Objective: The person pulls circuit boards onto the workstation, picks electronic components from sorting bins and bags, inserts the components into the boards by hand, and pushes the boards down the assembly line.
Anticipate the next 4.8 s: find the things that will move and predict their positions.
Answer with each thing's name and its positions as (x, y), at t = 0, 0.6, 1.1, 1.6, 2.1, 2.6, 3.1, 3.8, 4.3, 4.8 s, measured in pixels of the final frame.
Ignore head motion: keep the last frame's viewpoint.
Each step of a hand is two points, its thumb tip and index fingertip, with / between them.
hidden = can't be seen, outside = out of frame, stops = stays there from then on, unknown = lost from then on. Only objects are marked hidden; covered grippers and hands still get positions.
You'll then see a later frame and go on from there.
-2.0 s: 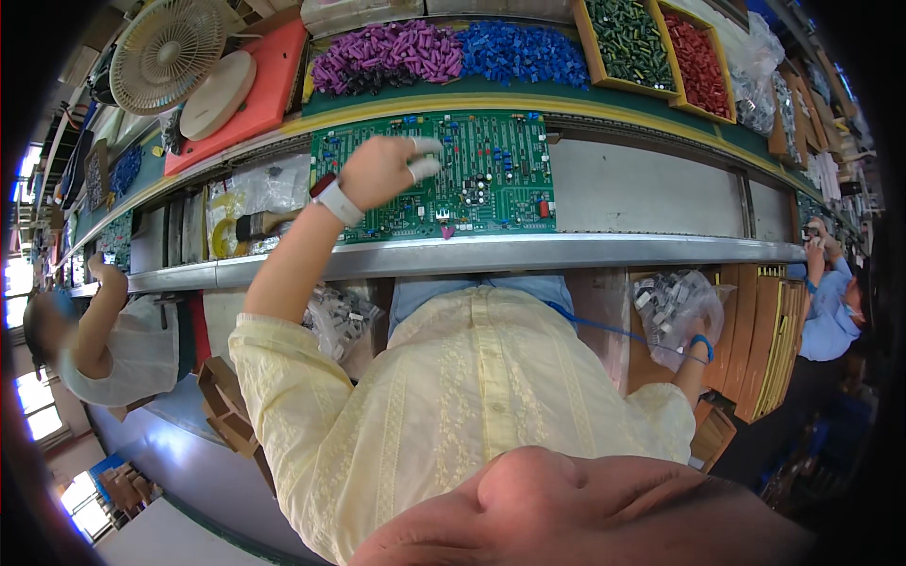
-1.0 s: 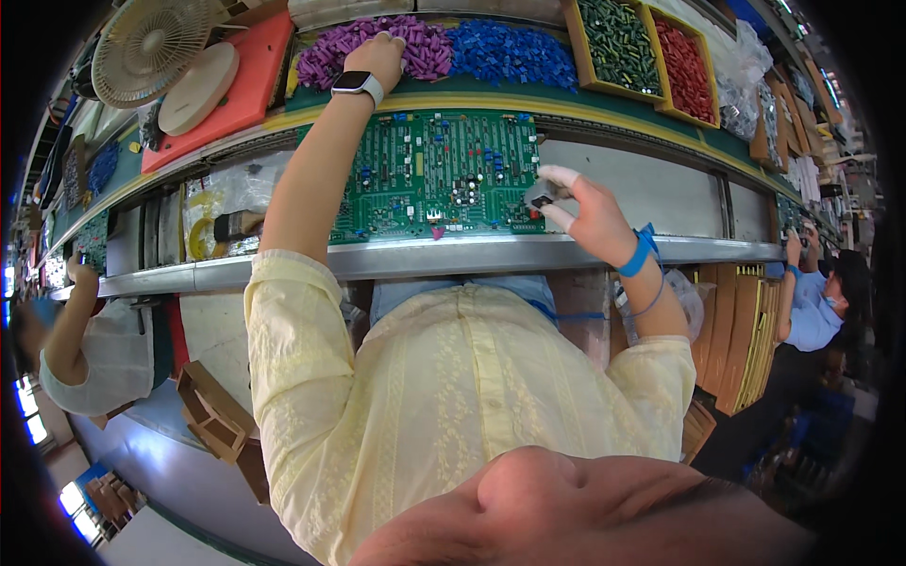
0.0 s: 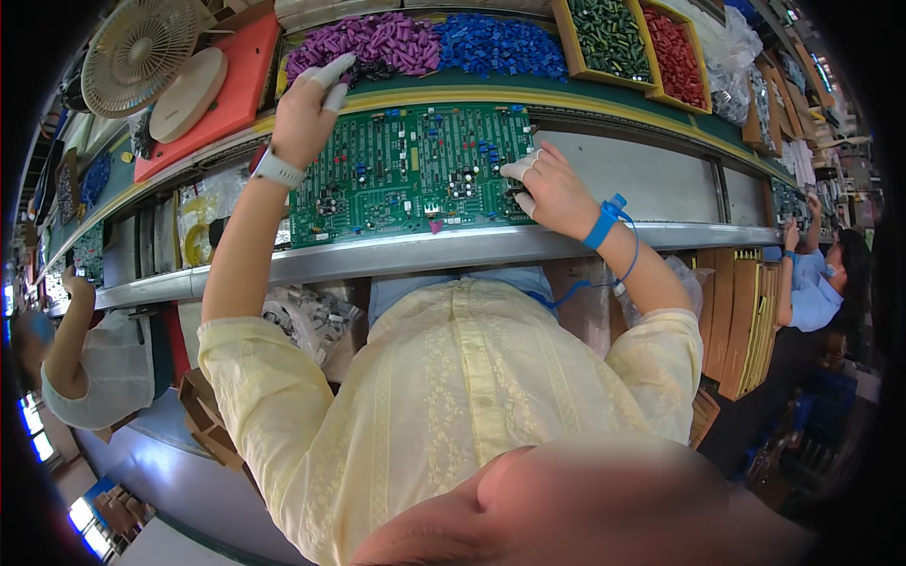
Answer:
purple capacitor: (347, 76) (323, 227) (304, 237) (307, 242) (310, 241) (314, 239) stops
red capacitor: hidden hidden hidden (588, 55) (394, 205) (398, 210) stops
left hand: (343, 87)/(348, 67) (317, 232)/(320, 223) (301, 244)/(302, 235) (303, 246)/(307, 236) (317, 244)/(320, 234) (324, 244)/(328, 234) (369, 147)/(372, 131) (452, 75)/(452, 68) (372, 133)/(375, 119) (364, 160)/(366, 158)
right hand: (522, 194)/(503, 171) (661, 73)/(663, 65) (668, 78)/(672, 73) (592, 61)/(589, 45) (425, 205)/(417, 193) (432, 209)/(427, 199) (428, 213)/(426, 201) (428, 214)/(424, 204) (443, 137)/(447, 128) (470, 79)/(484, 74)

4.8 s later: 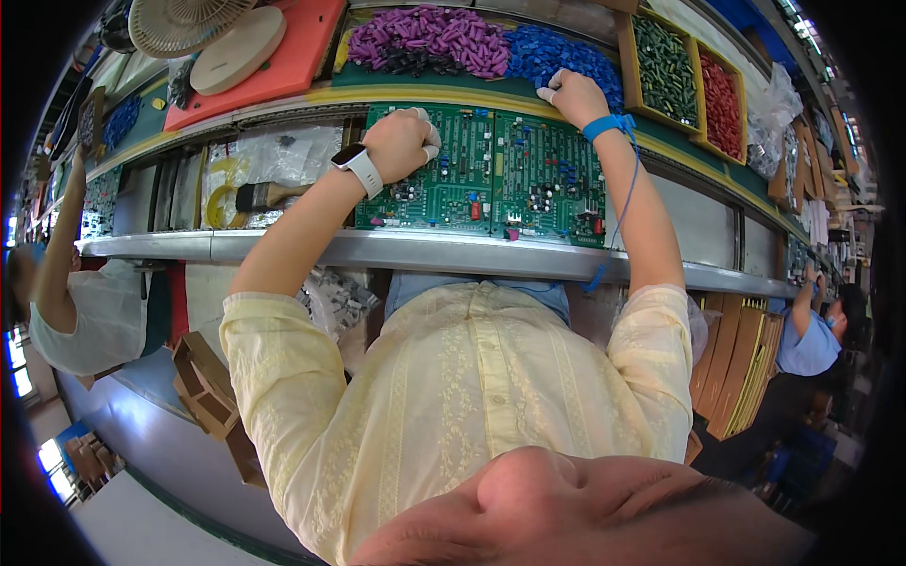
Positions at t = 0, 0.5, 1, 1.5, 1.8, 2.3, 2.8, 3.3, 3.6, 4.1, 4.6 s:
left hand: (430, 150)/(430, 148) (435, 151)/(434, 147) (435, 150)/(433, 145) (436, 150)/(434, 145) (437, 151)/(435, 146) (441, 152)/(439, 146) (295, 232)/(291, 218) (274, 290)/(268, 285) (280, 312)/(277, 312) (307, 317)/(304, 315) (295, 289)/(289, 273)
right hand: (543, 91)/(555, 89) (519, 106)/(513, 99) (456, 148)/(452, 142) (457, 150)/(453, 143) (463, 148)/(461, 140) (533, 83)/(542, 80) (465, 124)/(454, 119) (456, 140)/(448, 135) (456, 142)/(445, 139) (620, 223)/(608, 207) (686, 343)/(684, 346)

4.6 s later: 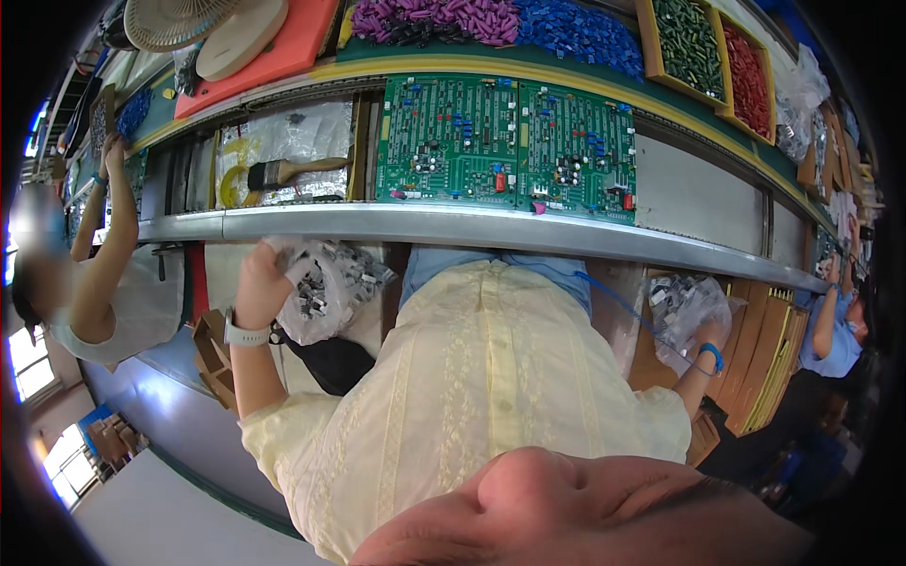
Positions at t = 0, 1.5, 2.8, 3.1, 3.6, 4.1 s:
silver heat sink with transistor: hidden (716, 351) (470, 168) (477, 166) (536, 178) (536, 178)
left hand: (306, 266)/(300, 250) (385, 194)/(395, 181) (391, 190)/(399, 178) (391, 187)/(401, 175) (392, 193)/(401, 178) (408, 193)/(422, 176)
right hand: (710, 331)/(708, 334) (721, 340)/(719, 338) (492, 173)/(477, 151) (491, 176)/(477, 153) (592, 75)/(583, 55) (682, 64)/(684, 55)

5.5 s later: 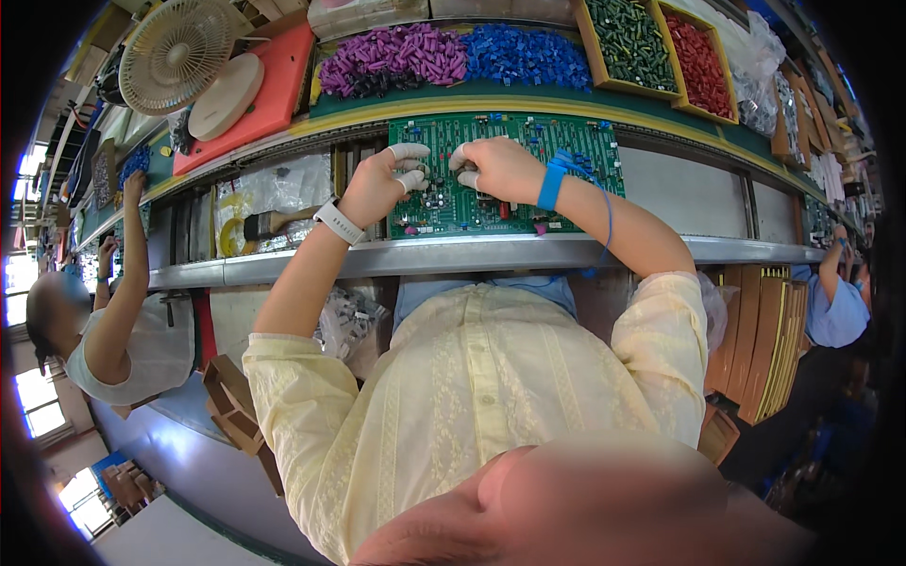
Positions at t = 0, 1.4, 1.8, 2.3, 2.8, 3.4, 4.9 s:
green circuit board: (512, 173) (512, 173) (512, 173) (565, 172) (692, 185) (762, 201) (780, 208)
left hand: (421, 174)/(422, 162) (437, 194)/(442, 186) (369, 169)/(365, 151) (395, 137)/(391, 124) (433, 132)/(433, 123) (444, 150)/(446, 138) (445, 145)/(446, 131)
right hand: (461, 180)/(455, 167) (460, 184)/(462, 176) (402, 292)/(397, 269) (434, 277)/(437, 239) (612, 229)/(622, 216) (725, 220)/(729, 219) (482, 138)/(473, 130)

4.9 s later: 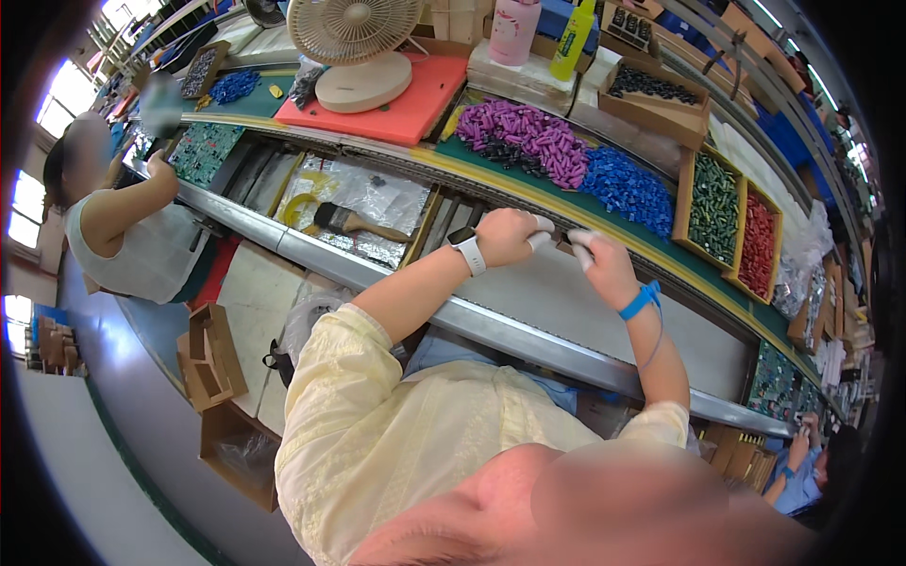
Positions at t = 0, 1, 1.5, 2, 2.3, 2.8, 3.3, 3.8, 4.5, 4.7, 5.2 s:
green circuit board: (202, 151) (281, 163) (290, 166) (332, 184) (360, 195) (455, 232) (472, 242) stops
left hand: (545, 241)/(550, 230) (246, 181)/(242, 164) (252, 175)/(251, 159) (285, 184)/(284, 170) (303, 190)/(308, 179) (423, 236)/(428, 228) (520, 164)/(513, 156) (479, 176)/(484, 166) (395, 214)/(402, 208) (394, 214)/(401, 208) (395, 220)/(405, 216)
right hand: (576, 251)/(572, 240) (543, 171)/(538, 162) (545, 176)/(541, 163) (542, 176)/(541, 165) (542, 178)/(540, 167) (554, 198)/(555, 186) (512, 256)/(509, 247) (513, 261)/(510, 253) (561, 233)/(556, 213) (626, 208)/(628, 195) (632, 213)/(632, 208)

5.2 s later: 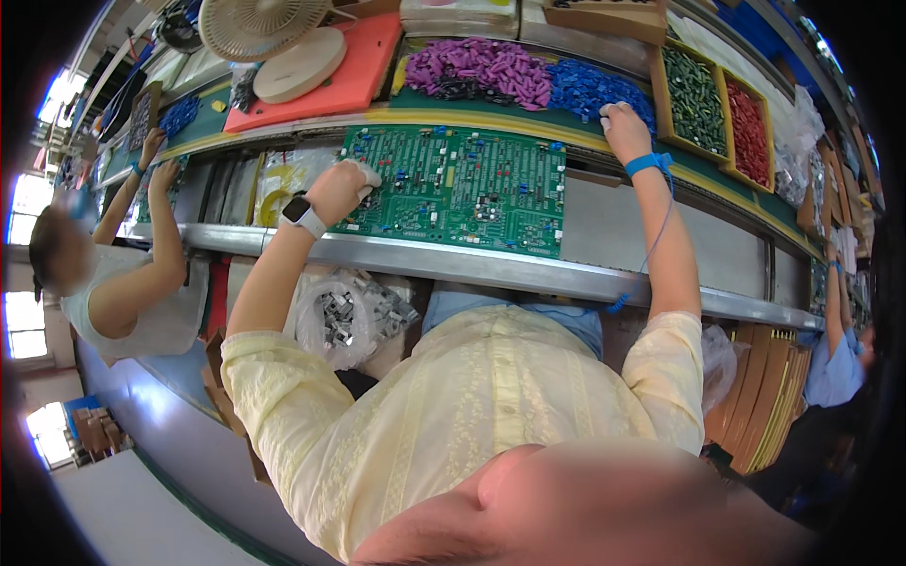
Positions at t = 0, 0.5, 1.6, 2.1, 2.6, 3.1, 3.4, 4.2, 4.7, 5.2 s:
left hand: (363, 192)/(372, 184) (442, 158)/(453, 152) (529, 158)/(530, 148) (526, 181)/(529, 174) (532, 185)/(532, 181) (565, 112)/(568, 106) (564, 109)/(567, 105) (441, 131)/(443, 123) (421, 170)/(422, 166) (428, 170)/(431, 164)
right hand: (603, 119)/(603, 113) (595, 123)/(593, 113) (545, 185)/(540, 176) (549, 187)/(547, 181) (574, 132)/(573, 129) (588, 122)/(589, 118) (546, 169)/(542, 161) (550, 180)/(544, 176) (575, 114)/(580, 108) (584, 110)/(588, 105)

